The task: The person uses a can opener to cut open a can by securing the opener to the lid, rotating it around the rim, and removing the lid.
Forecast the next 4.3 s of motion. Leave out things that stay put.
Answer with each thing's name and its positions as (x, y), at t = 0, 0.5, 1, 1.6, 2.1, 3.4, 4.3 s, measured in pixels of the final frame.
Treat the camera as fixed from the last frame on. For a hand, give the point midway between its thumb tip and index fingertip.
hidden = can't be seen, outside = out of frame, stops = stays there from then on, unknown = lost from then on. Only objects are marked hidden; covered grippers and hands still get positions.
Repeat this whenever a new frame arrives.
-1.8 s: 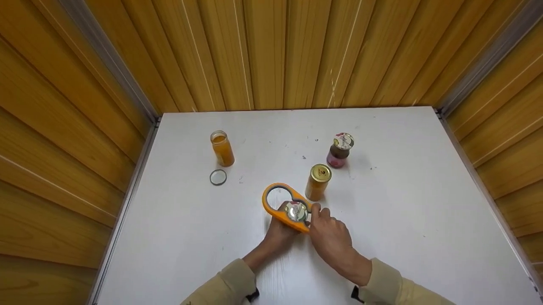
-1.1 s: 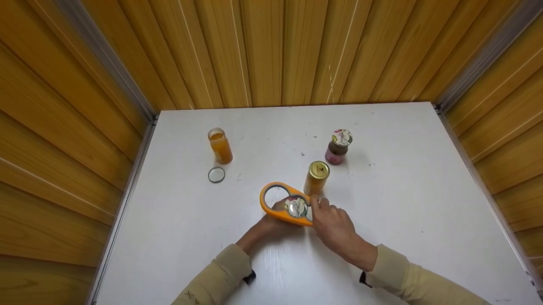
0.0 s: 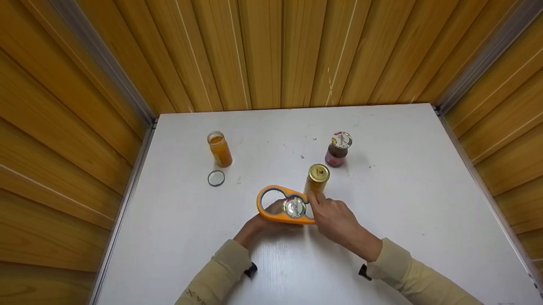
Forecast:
orange jar opener: (288, 206) (287, 208) (287, 213) (286, 212) (286, 212) (296, 211) (302, 212)
clear glass jar with fruit: hidden hidden (293, 229) (292, 231) (292, 230) (267, 188) (258, 153)
white and green patterned lid: (294, 207) (293, 207) (294, 210) (293, 211) (293, 210) (302, 210) (309, 213)
left hand: (301, 215) (306, 215) (306, 217) (303, 217) (304, 216) (279, 192) (267, 157)
right hand: (318, 211) (317, 208) (315, 207) (315, 206) (314, 207) (323, 210) (330, 213)

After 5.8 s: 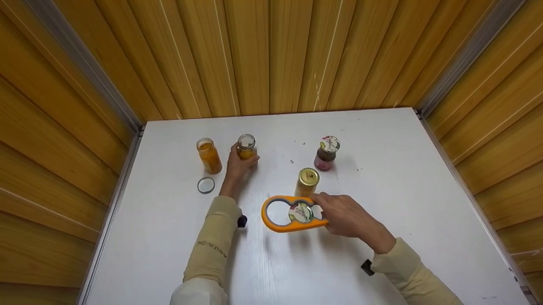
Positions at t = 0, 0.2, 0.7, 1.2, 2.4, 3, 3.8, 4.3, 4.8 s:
left hand: (253, 152) (251, 155) (249, 163) (266, 179) (295, 205) (297, 210) (298, 214) (299, 216) (303, 216)

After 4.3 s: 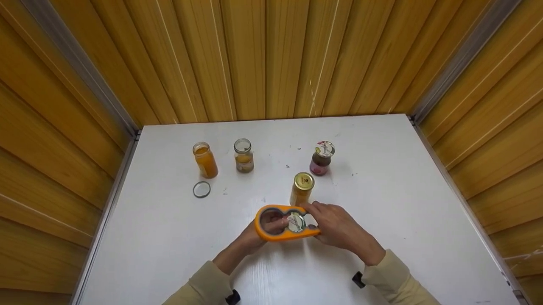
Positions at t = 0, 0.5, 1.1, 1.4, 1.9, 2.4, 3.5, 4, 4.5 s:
white and green patterned lid: (295, 222) (298, 221) (296, 221) (297, 222) (275, 221) (245, 189) (245, 180) stops
left hand: (294, 220) (298, 220) (297, 218) (296, 219) (277, 214) (245, 189) (248, 184) (247, 190) (244, 192)

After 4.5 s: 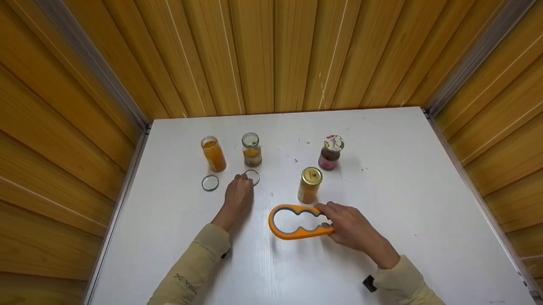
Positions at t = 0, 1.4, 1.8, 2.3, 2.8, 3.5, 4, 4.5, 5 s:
orange jar opener: (301, 221) (319, 188) (323, 180) (325, 178) (326, 176) (317, 182) (295, 208) (287, 225) (285, 226)
tall glass jar with orange contents: (309, 188) (309, 188) (308, 189) (309, 185) (308, 189) (292, 212) (288, 230) (290, 239) (290, 242)
gold metal lid: (311, 175) (311, 175) (312, 175) (313, 175) (310, 180) (293, 200) (289, 219) (293, 226) (292, 226)
left hand: (252, 186) (290, 184) (312, 187) (324, 183) (321, 186) (305, 208) (301, 228) (304, 231) (306, 230)
right hand: (322, 223) (344, 196) (347, 190) (348, 187) (349, 186) (341, 192) (318, 210) (311, 223) (312, 225)

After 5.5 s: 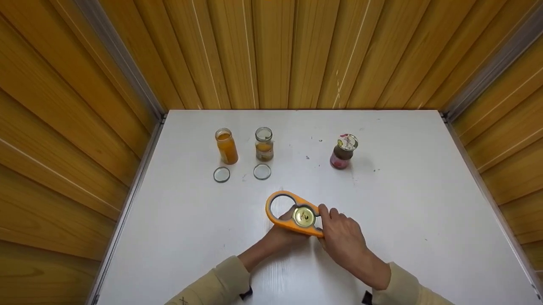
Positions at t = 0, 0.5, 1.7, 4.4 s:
orange jar opener: (296, 214) (301, 206) (304, 203) (307, 194)
gold metal lid: (304, 217) (308, 209) (309, 207) (315, 191)
left hand: (317, 223) (320, 215) (320, 213) (306, 207)
right hand: (326, 226) (329, 222) (333, 222) (333, 186)

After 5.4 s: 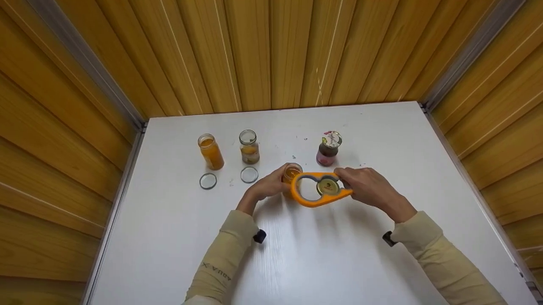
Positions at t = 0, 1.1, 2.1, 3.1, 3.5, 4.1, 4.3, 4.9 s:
orange jar opener: (321, 188) (329, 187) (333, 187) (328, 184) (324, 185) (315, 195) (314, 197) (310, 202)
tall glass jar with orange contents: (292, 180) (288, 145) (289, 142) (287, 145) stops
gold metal lid: (327, 187) (336, 187) (340, 187) (335, 183) (332, 185) (322, 194) (321, 196) (317, 201)
left hand: (304, 181) (296, 146) (295, 143) (303, 159) (313, 177) (318, 191) (317, 194) (317, 199)
right hand: (345, 186) (353, 187) (357, 187) (353, 183) (349, 183) (341, 191) (338, 194) (335, 198)

